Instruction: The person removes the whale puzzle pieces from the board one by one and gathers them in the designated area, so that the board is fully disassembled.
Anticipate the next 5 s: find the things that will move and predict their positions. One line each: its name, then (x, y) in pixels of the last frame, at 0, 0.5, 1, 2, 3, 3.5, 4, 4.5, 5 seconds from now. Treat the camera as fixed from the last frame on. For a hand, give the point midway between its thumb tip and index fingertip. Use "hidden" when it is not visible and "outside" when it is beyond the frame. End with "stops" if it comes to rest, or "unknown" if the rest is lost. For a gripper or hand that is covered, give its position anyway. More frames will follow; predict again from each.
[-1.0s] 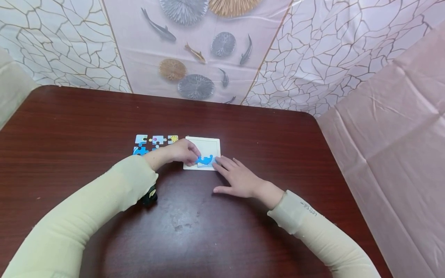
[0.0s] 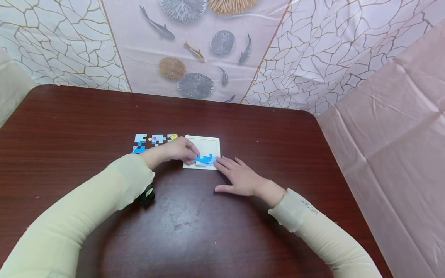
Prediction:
blue whale-belly puzzle edge piece: (202, 161) (192, 156) (180, 158) (166, 161) (158, 163) stops
left hand: (202, 157) (192, 153) (181, 154) (167, 156) (159, 159) (159, 157) (162, 154) (190, 151) (204, 152)

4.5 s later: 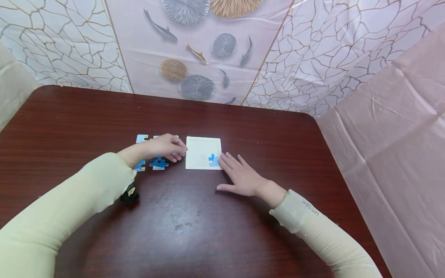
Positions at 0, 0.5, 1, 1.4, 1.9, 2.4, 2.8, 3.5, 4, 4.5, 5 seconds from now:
light blue puzzle corner piece: (213, 161) (213, 161) (213, 161) (213, 161) (215, 161) (215, 161) (212, 159) (197, 154) (185, 155) (179, 160) (178, 163)
left hand: (191, 152) (205, 153) (214, 154) (216, 154) (218, 155) (219, 156) (215, 154) (200, 149) (189, 150) (182, 153) (181, 157)

